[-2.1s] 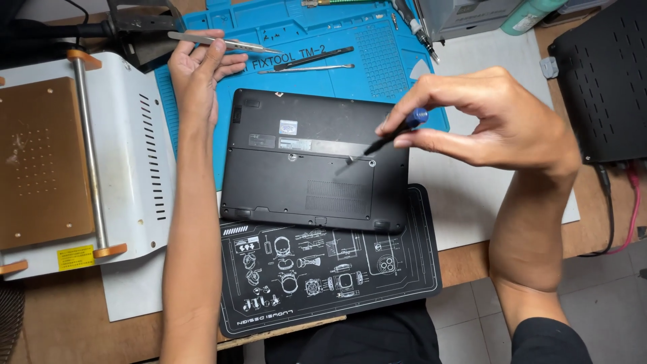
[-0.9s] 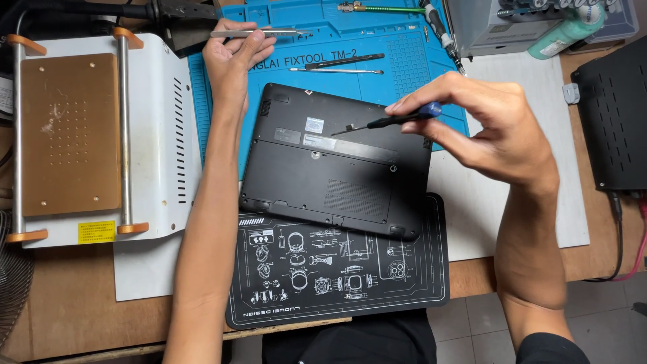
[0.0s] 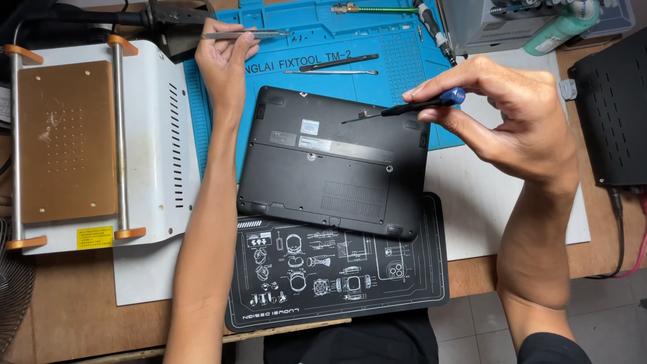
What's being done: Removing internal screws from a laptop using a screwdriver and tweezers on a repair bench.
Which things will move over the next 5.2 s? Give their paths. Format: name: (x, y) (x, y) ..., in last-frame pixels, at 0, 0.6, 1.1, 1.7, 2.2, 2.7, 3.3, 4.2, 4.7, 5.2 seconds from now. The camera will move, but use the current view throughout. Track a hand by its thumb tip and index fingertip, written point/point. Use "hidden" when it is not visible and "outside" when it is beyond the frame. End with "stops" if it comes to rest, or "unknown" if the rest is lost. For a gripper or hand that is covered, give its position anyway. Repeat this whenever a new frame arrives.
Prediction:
black screwdriver with blue cap: (404, 108) (404, 108) (404, 108) (401, 107) (416, 69) (406, 76) (406, 80) (408, 70) (411, 60) (408, 64)
metal tweezers: (246, 35) (248, 37) (247, 35) (251, 36) (270, 52) (276, 61) stops
left hand: (249, 33)/(242, 32) (253, 33)/(246, 33) (249, 32)/(242, 30) (255, 33)/(250, 34) (265, 47)/(257, 44) (270, 56)/(262, 53) (271, 59)/(264, 53) (270, 57)/(262, 54) stops
right hand: (422, 106)/(420, 94) (420, 106)/(417, 95) (422, 105)/(414, 95) (417, 106)/(410, 97) (432, 66)/(443, 52) (423, 78)/(440, 61) (422, 79)/(438, 63) (426, 63)/(445, 47) (442, 51)/(461, 38) (432, 57)/(450, 42)

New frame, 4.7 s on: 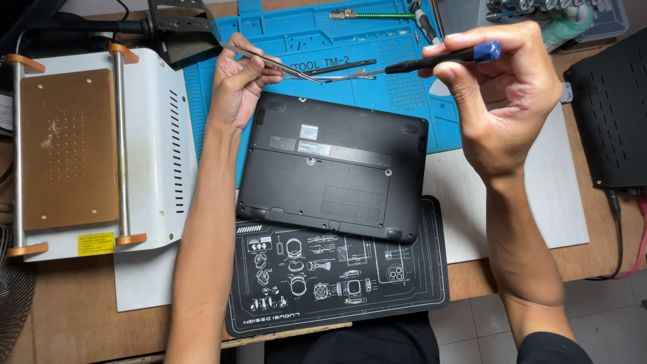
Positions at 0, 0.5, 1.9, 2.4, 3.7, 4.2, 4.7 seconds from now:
black screwdriver with blue cap: (409, 66) (406, 70) (341, 127) (212, 214) (194, 213) (195, 216) (174, 220)
left hand: (265, 58)/(255, 55) (266, 59)/(258, 57) (263, 51)/(262, 46) stops
right hand: (439, 57)/(457, 44) (430, 63)/(447, 48) (358, 119)/(394, 91) (227, 217)/(217, 207) (204, 218)/(202, 205) (201, 225)/(202, 216) (196, 231)/(167, 227)

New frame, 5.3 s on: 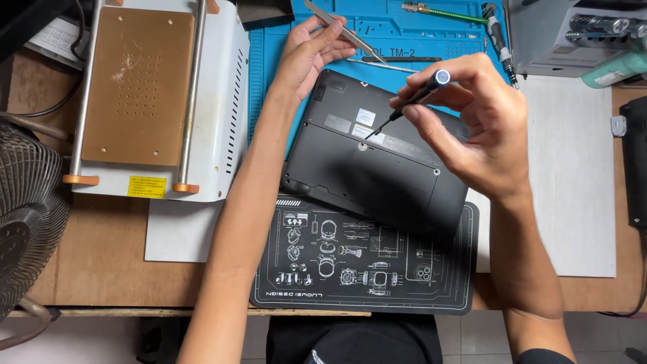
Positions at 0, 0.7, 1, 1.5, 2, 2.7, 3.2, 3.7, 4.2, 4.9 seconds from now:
black screwdriver with blue cap: (408, 105) (435, 175) (431, 189) (413, 216) (414, 226) (411, 247) (417, 255) (404, 253) (415, 249) (528, 94)
metal tweezers: (345, 33) (351, 41) (357, 47) (354, 46) (345, 37) (345, 35) (344, 35) (344, 35) (344, 36) (341, 31)
right hand: (407, 106)/(422, 85) (437, 204)/(437, 171) (436, 208)/(419, 189) (416, 232)/(418, 213) (429, 220)/(399, 226) (417, 267)/(399, 256) (427, 264)/(395, 265) (412, 251)/(392, 261) (422, 272)/(396, 266) (553, 80)/(580, 60)

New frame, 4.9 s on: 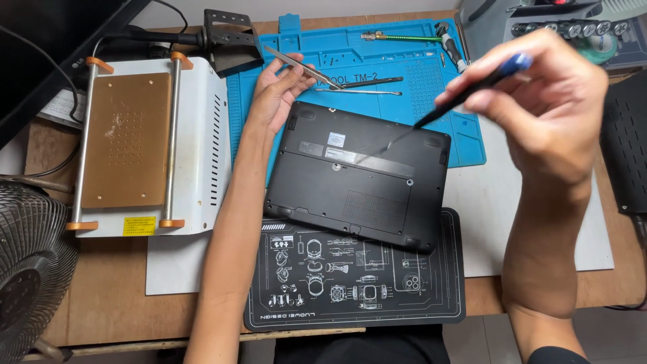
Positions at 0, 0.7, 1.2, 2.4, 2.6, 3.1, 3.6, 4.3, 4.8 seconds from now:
black screwdriver with blue cap: (445, 107) (428, 54) (418, 59) (443, 48) stops
metal tweezers: (303, 68) (308, 73) (308, 73) (284, 62) (287, 61) (294, 59) (289, 52) (294, 53) (294, 54)
left hand: (302, 68)/(301, 57) (306, 71)/(306, 63) (307, 73)/(307, 64) (293, 62)/(287, 59) (295, 62)/(290, 61) (299, 61)/(297, 59) (283, 53)/(286, 47) (296, 55)/(298, 47) (296, 55)/(300, 52)
right hand: (462, 93)/(479, 74) (458, 29)/(470, 18) (442, 36)/(453, 29) (479, 23)/(488, 22) (477, 23)/(490, 21) (488, 20)/(504, 15) (481, 23)/(499, 12) stops

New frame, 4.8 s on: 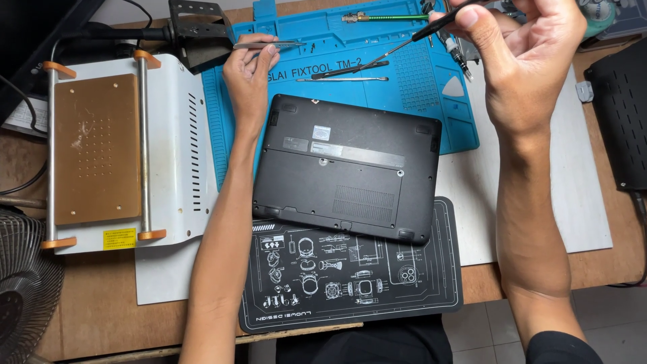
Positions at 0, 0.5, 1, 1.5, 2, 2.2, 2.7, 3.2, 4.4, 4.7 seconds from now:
black screwdriver with blue cap: (428, 30) (438, 48) (415, 48) (407, 53) (407, 54) (409, 51) (431, 65) (486, 162) (487, 175) (482, 174)
metal tweezers: (268, 44) (286, 62) (288, 68) (287, 70) (286, 69) (287, 65) stops
left hand: (270, 46)/(274, 42) (282, 60)/(279, 53) (281, 64)/(278, 60) (282, 65)/(279, 59) (280, 64)/(277, 59) (281, 63)/(281, 54) stops
right hand: (463, 4)/outside (468, 10)/(503, 9) (443, 22)/(458, 10) (432, 28)/(449, 15) (425, 35)/(455, 18) (427, 31)/(457, 14) (458, 43)/outside (502, 161)/(546, 155) (483, 172)/(540, 168) (484, 175)/(522, 164)

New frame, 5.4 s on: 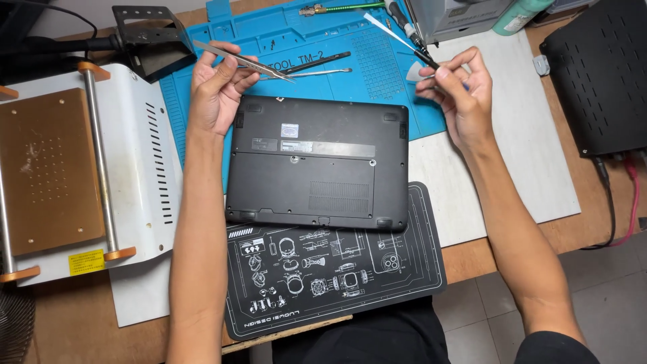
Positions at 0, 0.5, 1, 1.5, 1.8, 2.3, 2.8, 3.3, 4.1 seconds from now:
black screwdriver with blue cap: (423, 57) (398, 82) (403, 75) (418, 75) (451, 121) (444, 201) (490, 124) (456, 84) (379, 69)
right hand: (438, 70)/(450, 70) (410, 97)/(406, 93) (412, 95)/(401, 92) (419, 92)/(412, 80) (443, 120)/(451, 100) (448, 205)/(486, 193) (498, 119)/(557, 130) (449, 82)/(496, 72) (375, 66)/(407, 47)

